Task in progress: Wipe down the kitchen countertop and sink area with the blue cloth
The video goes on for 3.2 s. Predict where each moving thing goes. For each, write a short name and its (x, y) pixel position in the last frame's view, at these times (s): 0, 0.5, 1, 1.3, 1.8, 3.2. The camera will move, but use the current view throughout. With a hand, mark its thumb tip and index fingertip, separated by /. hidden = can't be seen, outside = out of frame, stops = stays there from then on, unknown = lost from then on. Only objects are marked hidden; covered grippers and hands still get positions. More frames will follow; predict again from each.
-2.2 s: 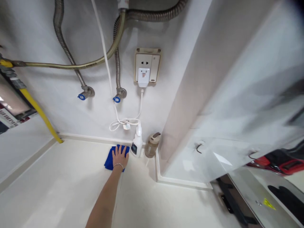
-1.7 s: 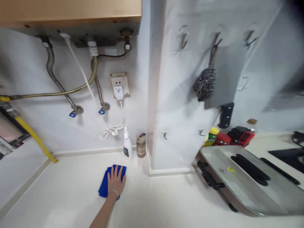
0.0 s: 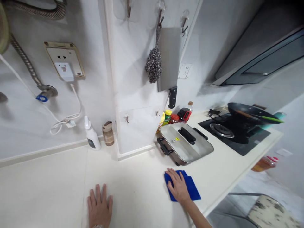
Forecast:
blue cleaning cloth: (182, 186) (169, 195) (162, 192) (159, 170) (156, 159) (149, 207)
right hand: (171, 182)/(166, 172) (156, 191)/(153, 179) (154, 193)/(158, 179) (152, 172)/(156, 162) (149, 161)/(154, 153) (145, 220)/(143, 196)

